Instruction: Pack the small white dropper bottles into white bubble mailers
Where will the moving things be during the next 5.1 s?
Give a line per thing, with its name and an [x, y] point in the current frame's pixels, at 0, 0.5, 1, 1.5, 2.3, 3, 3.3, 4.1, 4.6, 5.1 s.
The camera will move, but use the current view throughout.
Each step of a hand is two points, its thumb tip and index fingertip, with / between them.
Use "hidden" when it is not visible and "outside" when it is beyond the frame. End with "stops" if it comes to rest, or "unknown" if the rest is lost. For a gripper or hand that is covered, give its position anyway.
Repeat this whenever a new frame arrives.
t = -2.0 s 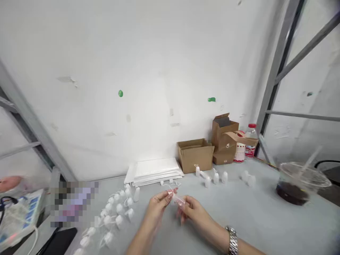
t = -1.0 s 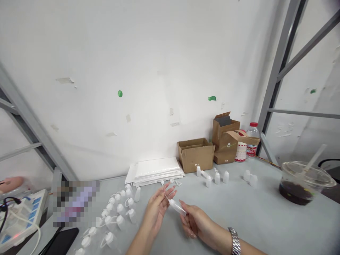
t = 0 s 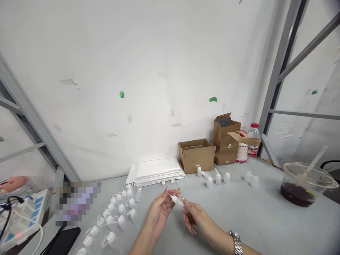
small white dropper bottle: [178, 203] [179, 202] [179, 202] [178, 204] [191, 180] stops
small white dropper bottle: [255, 181] [255, 181] [255, 181] [255, 181] [255, 181] [255, 181] [256, 182] [184, 199] [188, 202] [187, 200]
thin white plastic cap tether: [180, 184] [180, 184] [180, 184] [180, 184] [180, 184] [180, 184] [180, 184] [180, 184] [173, 188] [164, 192]
left hand: [168, 188]/[174, 190] [169, 189]/[173, 191] [172, 191]/[177, 193] [174, 192]/[179, 194] [165, 189]/[168, 187] [165, 193]/[170, 192] [164, 193]/[168, 191] [171, 195]/[172, 189] [181, 186]/[184, 186] [164, 185]/[163, 185]
right hand: [182, 198]/[184, 220] [185, 195]/[184, 217] [183, 197]/[185, 219] [179, 205]/[179, 217] [190, 184]/[191, 183] [249, 180]/[261, 174] [249, 179]/[258, 179] [185, 202]/[183, 198] [189, 205]/[186, 202] [185, 199]/[186, 199]

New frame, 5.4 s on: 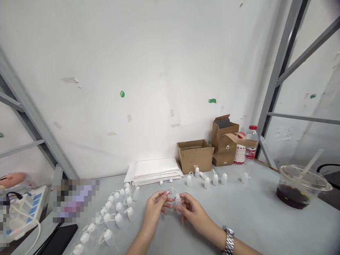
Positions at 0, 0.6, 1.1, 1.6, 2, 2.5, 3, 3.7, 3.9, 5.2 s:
small white dropper bottle: [177, 200] [177, 202] [178, 204] [178, 203] [179, 203] [180, 203] [177, 207] [178, 201] stops
left hand: [169, 190]/[170, 193] [172, 194]/[173, 194] [174, 196]/[176, 194] [171, 194]/[173, 189] [173, 196]/[178, 192] [174, 195]/[176, 193] [174, 195]/[181, 198] [172, 193]/[178, 192] [175, 194]/[180, 192] [171, 191]/[178, 190]
right hand: [176, 205]/[175, 202] [176, 211]/[174, 209] [176, 212]/[175, 211] [176, 207]/[176, 209] [178, 207]/[179, 207] [178, 207]/[180, 208] [179, 203]/[174, 218] [176, 202]/[176, 204] [179, 201]/[177, 208] [179, 201]/[177, 211]

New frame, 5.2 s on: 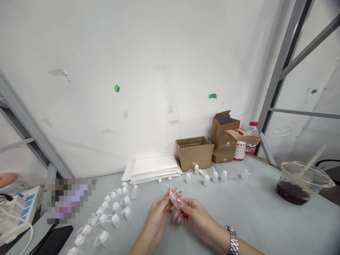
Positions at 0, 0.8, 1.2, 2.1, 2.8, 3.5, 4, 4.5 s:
small white dropper bottle: [175, 200] [175, 197] [176, 199] [188, 180] [186, 182] [177, 196] [176, 200] [176, 199]
small white nozzle cap: [170, 178] [170, 178] [170, 178] [170, 178] [169, 179] [170, 193] stops
left hand: [169, 190]/[177, 189] [171, 190]/[177, 188] [173, 193]/[178, 192] [166, 186]/[165, 181] [168, 180]/[170, 179] [172, 195]/[170, 193] [169, 193]/[168, 191] [169, 192]/[169, 189]
right hand: [179, 200]/[176, 211] [177, 199]/[176, 208] [179, 199]/[177, 210] [192, 181]/[185, 188] [191, 183]/[184, 191] [180, 198]/[180, 203] [177, 207]/[179, 209] [180, 195]/[176, 206]

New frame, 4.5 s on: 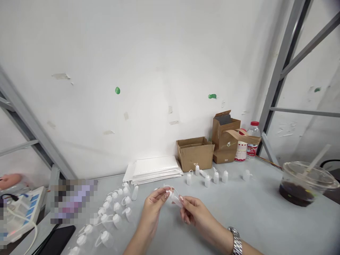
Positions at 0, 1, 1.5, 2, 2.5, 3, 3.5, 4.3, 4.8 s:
small white dropper bottle: [176, 200] [177, 200] [176, 199] [178, 198] [176, 200] [178, 195] [178, 193] [177, 198] [177, 199]
left hand: [169, 192]/[170, 189] [172, 194]/[172, 192] [171, 193]/[171, 192] [170, 194]/[171, 192] [171, 194]/[171, 193] [174, 200]/[175, 202] [175, 199]/[176, 206] [160, 189]/[161, 182] [164, 189]/[167, 187]
right hand: [180, 196]/[177, 207] [183, 194]/[179, 209] [180, 196]/[180, 206] [183, 193]/[180, 209] [179, 199]/[180, 209] [183, 192]/[181, 206] [184, 191]/[186, 202] [181, 202]/[183, 206] [181, 203]/[183, 207]

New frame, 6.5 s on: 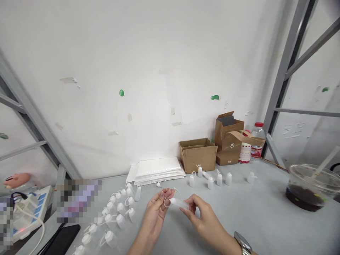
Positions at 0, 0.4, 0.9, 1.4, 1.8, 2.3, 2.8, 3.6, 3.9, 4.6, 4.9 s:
small white dropper bottle: [179, 203] [179, 204] [179, 205] [222, 184] [224, 187] stops
small white dropper bottle: [251, 177] [251, 177] [251, 177] [251, 177] [251, 177] [252, 180] [211, 172] [179, 205] [177, 205] [178, 202] [178, 200]
thin white plastic cap tether: [177, 192] [177, 192] [177, 192] [177, 192] [177, 192] [177, 192] [175, 191] [170, 190] [174, 198] [169, 188] [171, 186]
small white nozzle cap: [172, 200] [172, 201] [172, 202] [223, 180] [224, 183] stops
left hand: [166, 193]/[167, 190] [165, 192]/[168, 190] [169, 194]/[171, 192] [165, 190]/[167, 190] [168, 192]/[168, 191] [170, 193]/[169, 191] [169, 201]/[181, 188] [173, 193]/[175, 191] [176, 194]/[179, 194] stops
right hand: [183, 207]/[186, 211] [183, 208]/[185, 211] [183, 209]/[184, 213] [221, 189]/[222, 188] [222, 190]/[223, 186] [246, 175]/[256, 173] [208, 173]/[213, 180] [175, 208]/[175, 212] [175, 210]/[175, 210] [178, 208]/[179, 209] [177, 206]/[178, 209]

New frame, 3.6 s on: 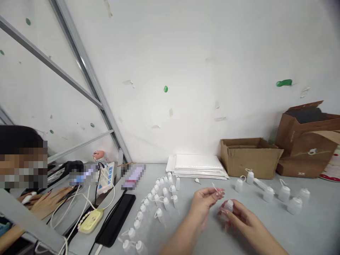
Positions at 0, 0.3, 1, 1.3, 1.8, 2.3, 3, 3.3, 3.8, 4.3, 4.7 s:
thin white plastic cap tether: [215, 188] [221, 198] [214, 186] [217, 185] [214, 187] [211, 187] [214, 185] [212, 187] [217, 185] [214, 185] [213, 184]
left hand: [222, 193]/[222, 191] [225, 195]/[227, 196] [223, 193]/[223, 193] [222, 193]/[227, 195] [222, 196]/[226, 195] [222, 196]/[227, 194] [224, 193]/[230, 196] [224, 194]/[228, 191] [218, 189]/[229, 195] [220, 192]/[227, 193] [222, 191]/[226, 191]
right hand: [223, 209]/[220, 213] [222, 211]/[220, 212] [226, 211]/[226, 212] [225, 208]/[225, 211] [223, 208]/[225, 218] [224, 207]/[228, 218] [224, 206]/[229, 216] [228, 211]/[232, 217] [233, 203]/[230, 215] [234, 202]/[230, 214] [223, 204]/[220, 207]

